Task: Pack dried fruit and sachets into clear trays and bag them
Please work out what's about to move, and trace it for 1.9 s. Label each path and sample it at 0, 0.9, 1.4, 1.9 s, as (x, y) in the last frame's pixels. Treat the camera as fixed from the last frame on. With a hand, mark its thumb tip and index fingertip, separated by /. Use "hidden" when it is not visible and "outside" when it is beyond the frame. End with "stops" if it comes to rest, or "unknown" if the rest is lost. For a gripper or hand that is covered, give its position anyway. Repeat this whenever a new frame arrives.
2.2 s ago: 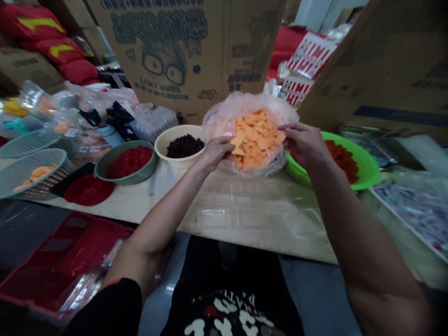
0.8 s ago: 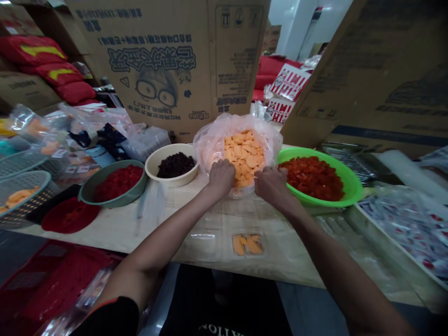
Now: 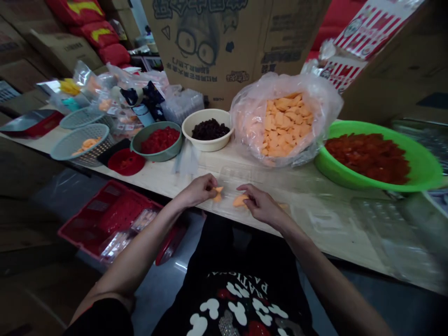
bunch of pale orange fruit slices: (240, 200) (231, 189) (230, 197) (230, 197)
left hand: (218, 193)/(219, 187) (225, 199)/(227, 198) (247, 142)/(246, 147) unknown
right hand: (246, 199)/(237, 192) (242, 204)/(231, 198) (252, 166)/(254, 166) unknown

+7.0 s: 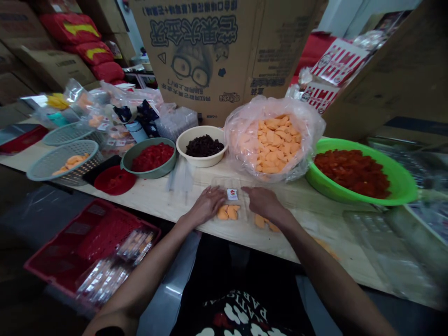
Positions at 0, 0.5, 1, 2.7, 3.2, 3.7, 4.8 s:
white sachet with red logo: hidden hidden hidden (379, 216) (302, 222) stops
left hand: (223, 201)/(230, 194) (235, 197)/(239, 198) (229, 203)/(241, 197) (280, 201)/(281, 202) (284, 219)/(287, 211) (320, 253)/(320, 233) (270, 234)/(274, 211)
right hand: (255, 199)/(243, 190) (277, 193)/(271, 187) (297, 204)/(285, 197) (390, 219)/(384, 218) unknown

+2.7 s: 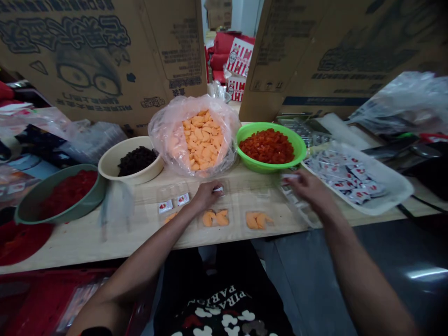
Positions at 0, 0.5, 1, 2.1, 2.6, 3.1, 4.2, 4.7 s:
white sachet with red logo: (218, 189) (220, 196) (222, 202) stops
white sachet with red logo: (289, 177) (244, 202) stops
left hand: (221, 193)/(221, 193) (225, 207)/(227, 199) (256, 225)/(256, 207) (214, 227)/(214, 204) unknown

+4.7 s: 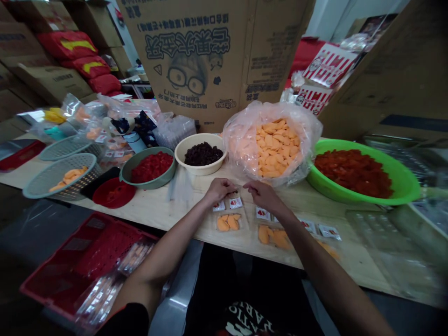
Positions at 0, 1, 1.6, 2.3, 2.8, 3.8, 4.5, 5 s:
left hand: (236, 187)/(233, 189) (250, 194)/(249, 192) (271, 198)/(275, 200) (269, 197)/(273, 199) (283, 201)/(287, 200) (321, 211)/(326, 214) (317, 219)/(316, 222) (228, 196)/(233, 196)
right hand: (252, 189)/(243, 187) (285, 212)/(275, 204) (292, 232)/(284, 220) (293, 211)/(286, 203) (334, 203)/(328, 204) (357, 225)/(343, 219) (347, 216)/(341, 216) unknown

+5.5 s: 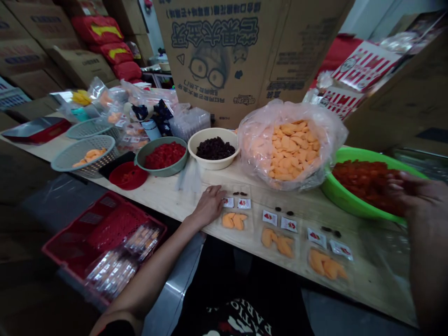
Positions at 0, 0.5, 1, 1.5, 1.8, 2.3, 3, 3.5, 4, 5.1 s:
handful of red-orange dried fruit: (394, 181) (233, 177) (235, 188) (236, 190) (239, 190) (244, 190) (235, 189) stops
left hand: (225, 201)/(229, 194) (217, 184)/(224, 181) (223, 188)/(226, 185) (228, 188)/(227, 189) (235, 189)/(235, 189) (237, 188)/(238, 188) (230, 185)/(234, 186) (235, 188)/(235, 188) (226, 179)/(227, 178) (240, 193)/(236, 190)
right hand: (400, 162)/(380, 183) (230, 182)/(228, 184) (240, 181)/(235, 183) (241, 179)/(239, 182) (246, 186)/(245, 186) (253, 188)/(249, 186) (252, 191)/(249, 186) (250, 191)/(246, 185) (240, 189)/(237, 180) (259, 204)/(257, 197)

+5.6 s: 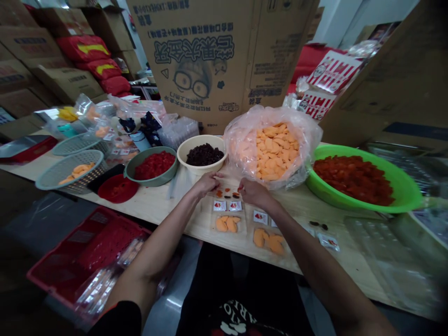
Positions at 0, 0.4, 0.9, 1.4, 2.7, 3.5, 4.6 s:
left hand: (219, 184)/(223, 183) (237, 193)/(236, 195) (255, 196)/(256, 197) (254, 197)/(259, 197) (301, 210)/(303, 210) (320, 222)/(315, 222) (300, 208)/(307, 209)
right hand: (243, 192)/(241, 189) (290, 202)/(286, 201) (272, 200)/(268, 196) (288, 199)/(278, 195) (352, 183)/(348, 176) (352, 186)/(346, 185) (357, 204)/(335, 193)

